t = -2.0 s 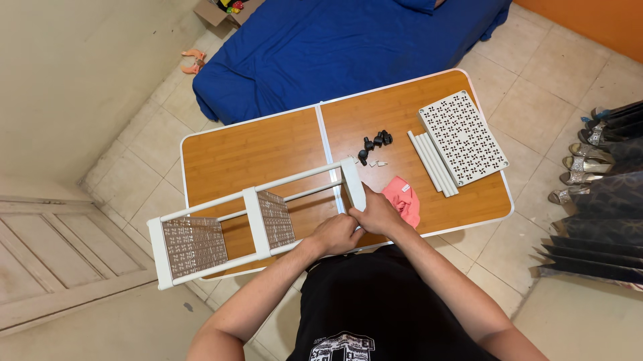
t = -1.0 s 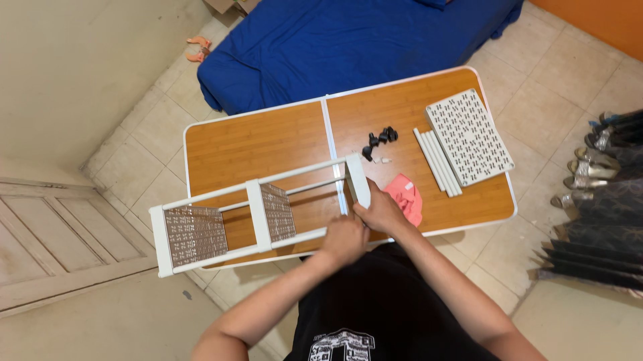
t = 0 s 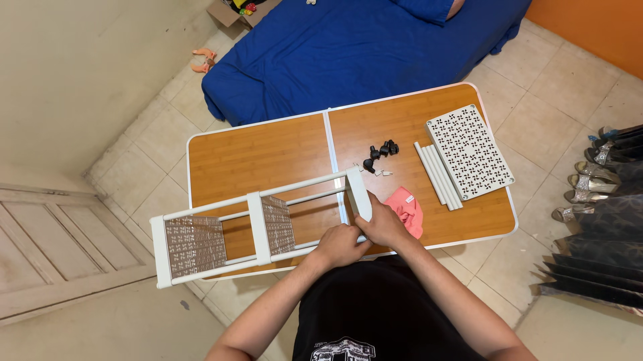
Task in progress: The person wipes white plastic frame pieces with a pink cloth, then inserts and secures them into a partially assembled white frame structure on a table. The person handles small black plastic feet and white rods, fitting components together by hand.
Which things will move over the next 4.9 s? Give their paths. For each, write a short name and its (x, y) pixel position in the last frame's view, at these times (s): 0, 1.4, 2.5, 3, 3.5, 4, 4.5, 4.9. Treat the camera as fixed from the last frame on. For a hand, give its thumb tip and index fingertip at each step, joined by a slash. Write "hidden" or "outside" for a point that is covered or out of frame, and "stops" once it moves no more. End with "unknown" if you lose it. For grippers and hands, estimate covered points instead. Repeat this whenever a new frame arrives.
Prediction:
white plastic three-tier rack frame: (264, 227) (267, 235) (265, 233) (266, 238) (266, 234) (266, 240) stops
left hand: (370, 244)/(360, 244) (347, 189)/(348, 182) (352, 189)/(361, 183) (364, 206)/(355, 208) (349, 188)/(346, 181) (349, 188)/(343, 182) (347, 188)/(345, 178) (347, 189)/(348, 177)
right hand: (356, 216)/(363, 190) (353, 183)/(349, 178) (355, 174)/(353, 166) (354, 179)/(350, 177) stops

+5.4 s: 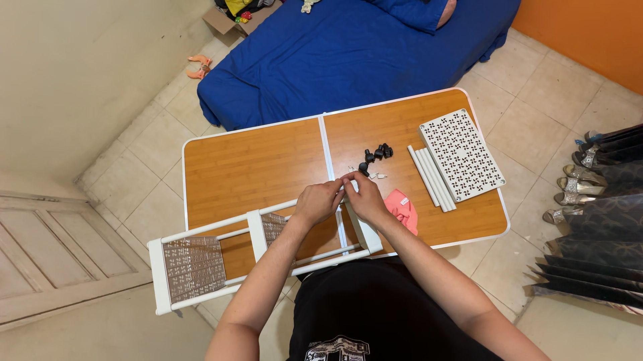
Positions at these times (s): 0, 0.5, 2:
left hand: (343, 191)/(342, 185) (344, 192)/(342, 188) (351, 213)/(337, 200)
right hand: (345, 182)/(345, 179) (349, 196)/(346, 187) (354, 201)/(356, 197)

